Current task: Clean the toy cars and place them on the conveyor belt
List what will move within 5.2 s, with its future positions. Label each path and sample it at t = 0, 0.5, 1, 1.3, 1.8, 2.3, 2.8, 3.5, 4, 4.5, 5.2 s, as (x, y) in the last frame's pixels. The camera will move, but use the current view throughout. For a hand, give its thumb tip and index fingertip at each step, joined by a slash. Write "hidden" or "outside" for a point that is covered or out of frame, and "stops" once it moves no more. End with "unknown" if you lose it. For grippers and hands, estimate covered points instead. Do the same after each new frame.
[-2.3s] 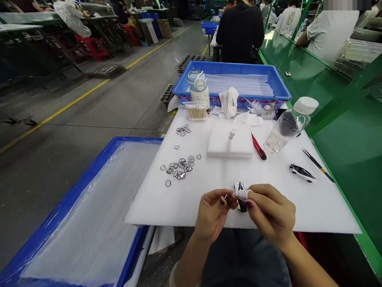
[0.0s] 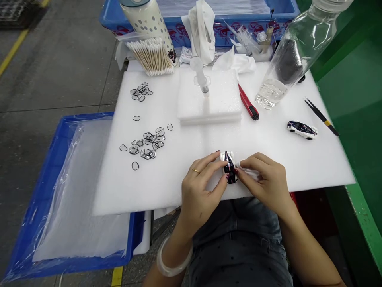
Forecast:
black and white toy car: (230, 167) (229, 167) (229, 170) (226, 170) (224, 171) (224, 174) (225, 170) (228, 179) (230, 177) (228, 179) (229, 176)
white wiping cloth: (249, 171) (249, 172) (259, 169) (246, 178) (243, 171) (259, 143) (263, 149) stops
left hand: (223, 172)/(227, 163) (223, 172)/(227, 162) (231, 180)/(236, 151) (234, 179)/(231, 157) (232, 176)/(230, 156) (224, 170)/(229, 156) (224, 169)/(228, 159) (221, 171)/(227, 160) (222, 165)/(229, 163) (226, 174)/(229, 167) (227, 173)/(229, 167)
right hand: (238, 168)/(238, 170) (238, 168)/(239, 170) (253, 167)/(251, 166) (244, 182)/(239, 181) (239, 171)/(235, 168) (252, 169)/(244, 164) (238, 179)/(233, 171) (232, 173)/(240, 150) (238, 175)/(237, 170) (245, 181)/(239, 173) (246, 179)/(239, 174)

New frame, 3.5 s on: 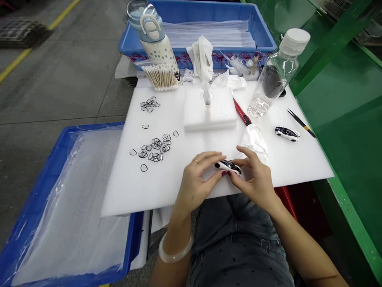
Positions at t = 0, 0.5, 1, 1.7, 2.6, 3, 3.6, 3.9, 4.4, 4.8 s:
black and white toy car: (229, 167) (229, 167) (228, 169) (228, 168) (351, 154) outside stops
black and white toy car: (287, 133) (287, 133) (287, 133) (287, 133) (287, 133) (285, 131) (223, 159) (232, 167) (229, 174) (229, 172)
clear plastic syringe: (207, 94) (207, 94) (207, 94) (207, 94) (207, 94) (207, 94) (207, 94) (214, 98) (232, 102) (230, 137)
left hand: (221, 167)/(225, 158) (222, 163)/(228, 161) (225, 171)/(227, 165) (226, 171)/(227, 165) (219, 168)/(222, 164) (220, 169)/(225, 164) (220, 172)/(223, 158) (231, 182)/(235, 158) (231, 184)/(231, 166) (233, 177)/(229, 164)
right hand: (230, 170)/(236, 149) (235, 171)/(235, 166) (241, 176)/(236, 169) (242, 175)/(236, 170) (340, 155)/(354, 145) (292, 137)/(288, 121) (230, 120)/(227, 109) (210, 108)/(212, 109) (222, 104)/(214, 106) (226, 135)/(225, 139)

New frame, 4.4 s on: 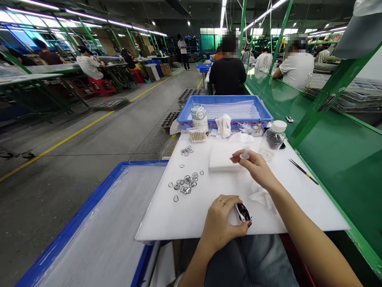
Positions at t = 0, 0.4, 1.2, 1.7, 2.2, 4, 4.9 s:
white wiping cloth: (261, 198) (261, 198) (261, 198) (261, 198) (261, 198) (336, 199) (241, 214)
clear plastic syringe: (244, 156) (244, 179) (263, 188) (264, 191) (280, 150) (239, 151) (239, 151)
small black-rimmed clear window piece: hidden hidden hidden hidden hidden (207, 202) (232, 208)
left hand: (244, 223)/(244, 204) (247, 215)/(243, 202) (248, 210)/(243, 202) (246, 210)/(242, 203) (247, 214)/(242, 202) (210, 202)/(208, 199) (238, 207)/(236, 206)
right hand: (238, 157)/(233, 157) (241, 177)/(240, 180) (284, 173)/(266, 201) (276, 175)/(263, 203) (275, 139)/(261, 162) (337, 201)/(328, 209) (246, 213)/(240, 210)

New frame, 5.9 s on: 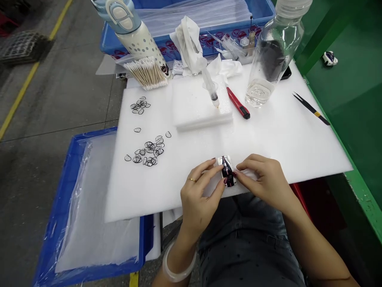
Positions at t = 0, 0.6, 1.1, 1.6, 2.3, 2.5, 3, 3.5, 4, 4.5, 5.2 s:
black and white toy car: (227, 171) (227, 170) (228, 174) (226, 176) outside outside stops
black and white toy car: (329, 59) (329, 59) (329, 59) (329, 59) (329, 59) (329, 59) (369, 73) (201, 182) (222, 184) (222, 176) (225, 175)
white wiping cloth: (246, 173) (248, 169) (260, 170) (253, 125) (261, 141) stops
clear plastic syringe: (209, 84) (209, 84) (209, 84) (209, 84) (209, 84) (209, 84) (209, 84) (209, 84) (238, 100) (264, 159) (262, 163)
left hand: (223, 177)/(223, 167) (221, 177)/(223, 166) (229, 177)/(227, 164) (229, 180)/(224, 161) (219, 171)/(221, 165) (219, 169)/(221, 163) (220, 166)/(222, 160) (213, 184)/(213, 168) (232, 182)/(229, 163) (230, 176)/(228, 168) (227, 175)/(228, 167)
right hand: (236, 171)/(234, 171) (235, 170)/(234, 174) (249, 177)/(245, 176) (250, 141)/(247, 134) outside (364, 116)/(373, 114) (350, 94)/(358, 70) (218, 105)/(220, 87) (218, 116)/(210, 109) unknown

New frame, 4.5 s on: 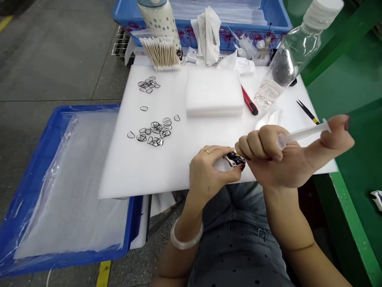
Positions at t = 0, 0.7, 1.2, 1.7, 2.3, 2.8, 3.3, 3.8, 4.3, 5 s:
white wiping cloth: (272, 120) (272, 120) (272, 120) (272, 120) (272, 120) (326, 139) (334, 148) (380, 165) (334, 159) (237, 163)
clear plastic syringe: (288, 139) (283, 144) (281, 149) (327, 43) (234, 71) stops
small black-rimmed clear window piece: hidden hidden hidden hidden hidden hidden hidden (195, 146) (232, 169) (221, 169)
left hand: (237, 163)/(237, 156) (235, 163)/(237, 155) (235, 163)/(237, 155) (238, 166)/(237, 153) (231, 169)/(237, 154) (168, 116)/(175, 114) (186, 136)/(192, 137) (194, 145)/(195, 147) (234, 171)/(230, 167) (227, 168)/(223, 165)
right hand: (345, 101)/(283, 158) (308, 122)/(275, 162) (316, 121)/(273, 164) outside/(276, 79) (277, 108)/(283, 119) (315, 109)/(305, 119) (323, 123)/(319, 138) (313, 140)/(310, 152) (292, 150)/(296, 155) (237, 170)/(226, 168)

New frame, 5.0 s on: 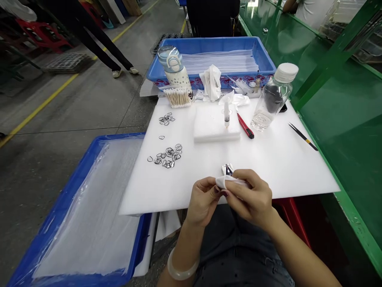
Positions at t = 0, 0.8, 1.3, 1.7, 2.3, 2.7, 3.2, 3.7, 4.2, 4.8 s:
black and white toy car: (227, 171) (227, 171) (227, 171) (230, 176) (230, 177) (230, 177) (233, 180) (230, 180) (233, 181) (234, 181)
white wiping cloth: (230, 183) (242, 185) (251, 178) (247, 177) (245, 175) (245, 175) (247, 175) (246, 179) (270, 159) (267, 160)
small black-rimmed clear window piece: (218, 188) (224, 189) (226, 182) (232, 179) hidden hidden hidden hidden hidden hidden
left hand: (223, 187)/(221, 184) (227, 189)/(225, 185) (224, 184)/(226, 179) (231, 182)/(232, 174) (228, 180)/(229, 171) (229, 181)/(229, 172) (232, 185)/(233, 170) (232, 182)/(231, 174) stops
right hand: (231, 189)/(221, 187) (250, 189)/(244, 190) (242, 176)/(238, 177) (240, 177)/(239, 177) (237, 176)/(239, 177) (237, 176)/(238, 177) (247, 175)/(243, 175) (242, 183)/(238, 180) (264, 161)/(261, 153) (276, 168)/(271, 165)

